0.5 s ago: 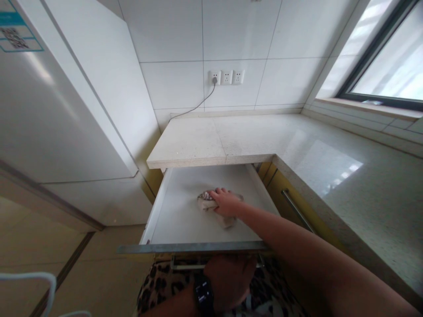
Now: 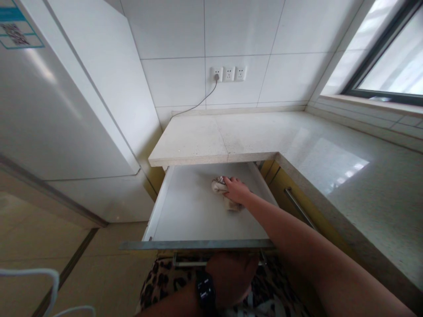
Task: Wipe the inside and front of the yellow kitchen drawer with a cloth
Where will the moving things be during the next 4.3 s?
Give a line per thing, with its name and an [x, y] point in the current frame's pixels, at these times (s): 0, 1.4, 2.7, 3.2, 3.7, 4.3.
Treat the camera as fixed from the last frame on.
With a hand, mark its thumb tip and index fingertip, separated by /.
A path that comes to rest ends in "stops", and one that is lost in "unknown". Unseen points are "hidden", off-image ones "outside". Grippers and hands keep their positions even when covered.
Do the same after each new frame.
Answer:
beige and brown patterned cloth: [225, 192] [212, 207] [235, 193] [230, 195] [233, 192] [236, 191]
right hand: [224, 194]/[222, 180] [212, 210]/[203, 194] [233, 193]/[231, 179] [228, 198]/[225, 182] [231, 194]/[230, 180] [232, 193]/[233, 178]

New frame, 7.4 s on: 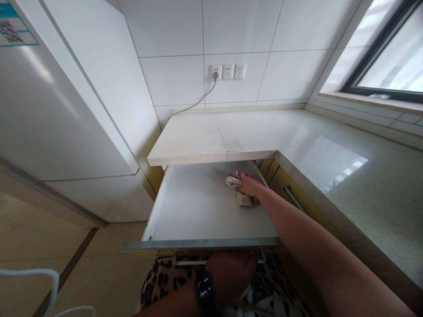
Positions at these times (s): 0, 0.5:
beige and brown patterned cloth: [240, 189] [217, 203]
left hand: [248, 279]/[259, 256] [249, 294]/[255, 269]
right hand: [236, 189]/[238, 175] [219, 210]/[207, 189]

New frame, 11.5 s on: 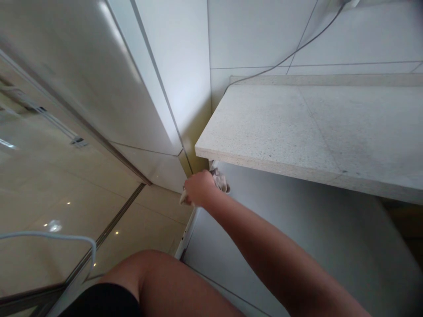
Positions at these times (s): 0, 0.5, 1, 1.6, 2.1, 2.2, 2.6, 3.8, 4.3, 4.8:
beige and brown patterned cloth: [206, 183] [172, 239] [320, 247] outside outside outside outside outside outside outside
right hand: [189, 197]/[191, 190] [164, 252]/[172, 227] [323, 210]/[295, 210] unknown

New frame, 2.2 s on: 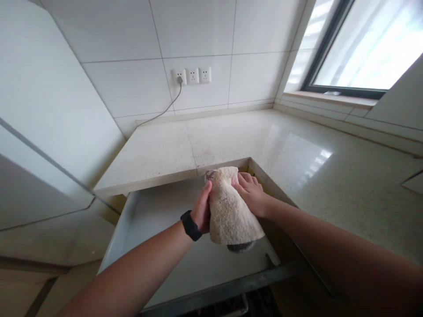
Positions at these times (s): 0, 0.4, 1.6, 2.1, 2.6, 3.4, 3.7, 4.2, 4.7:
beige and brown patterned cloth: [231, 210] [208, 200] [260, 249] [268, 249] [265, 251] [263, 252] [230, 262] [121, 299] [151, 293]
right hand: [230, 182]/[228, 179] [238, 175]/[237, 165] [249, 171]/[247, 167] [249, 172]/[246, 170] [248, 174]/[246, 172] [248, 177]/[246, 175] [248, 178]/[245, 177] [248, 183]/[246, 181] [249, 187]/[246, 184]

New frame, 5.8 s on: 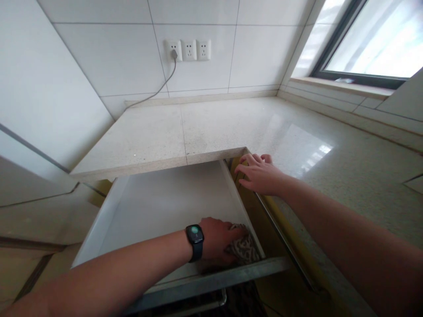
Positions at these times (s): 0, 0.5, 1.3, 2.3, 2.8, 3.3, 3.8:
beige and brown patterned cloth: [241, 247] [227, 215] [227, 212] [216, 178] [216, 174] [218, 182] [221, 189]
left hand: [237, 266]/[247, 232] [225, 225]/[236, 204] [226, 222]/[234, 200] [219, 183]/[219, 167] [218, 179]/[216, 165] [220, 187]/[219, 171] [223, 198]/[223, 180]

